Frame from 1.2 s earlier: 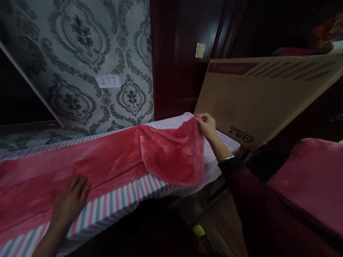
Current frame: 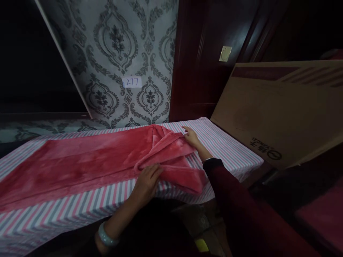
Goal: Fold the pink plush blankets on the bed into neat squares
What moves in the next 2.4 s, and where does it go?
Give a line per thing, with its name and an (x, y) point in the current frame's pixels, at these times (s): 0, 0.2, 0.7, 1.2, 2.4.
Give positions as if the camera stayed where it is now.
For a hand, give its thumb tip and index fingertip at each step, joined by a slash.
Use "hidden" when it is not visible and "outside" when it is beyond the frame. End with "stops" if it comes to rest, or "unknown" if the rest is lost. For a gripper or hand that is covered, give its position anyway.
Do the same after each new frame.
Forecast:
pink plush blanket: (110, 157) (109, 156) (118, 156) (119, 156) (121, 154)
left hand: (156, 177)/(165, 169) (160, 180)/(169, 174) (187, 176)/(192, 171) (191, 173)/(194, 173) (186, 159)/(189, 159)
right hand: (185, 134)/(181, 127) (181, 137)/(176, 135) (195, 142)/(189, 138) (201, 157)/(196, 148) (199, 157)/(197, 148)

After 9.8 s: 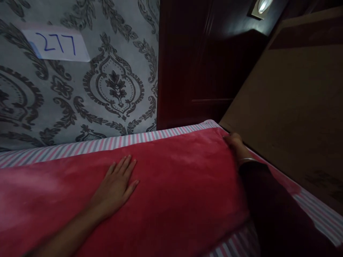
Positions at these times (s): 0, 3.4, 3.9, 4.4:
pink plush blanket: (91, 207) (95, 230) (97, 246) outside
left hand: (136, 180)/(136, 160) outside unknown

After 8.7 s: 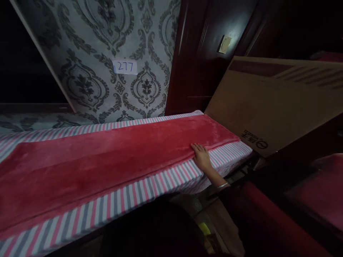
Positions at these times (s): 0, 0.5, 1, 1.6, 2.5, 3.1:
pink plush blanket: (121, 153) (121, 153) (137, 150) (136, 151) (122, 150) (127, 149)
right hand: (195, 155)/(190, 145) (202, 153)/(197, 145) (208, 152)/(203, 147) (182, 160)/(176, 157) (198, 152)/(192, 149) (214, 145)/(208, 142)

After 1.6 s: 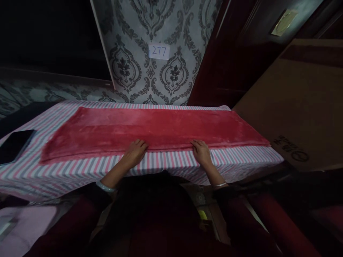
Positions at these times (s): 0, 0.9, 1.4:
pink plush blanket: (154, 129) (144, 125) (148, 125)
right hand: (195, 146)/(189, 142) (212, 143)/(207, 139) (233, 141)/(227, 137)

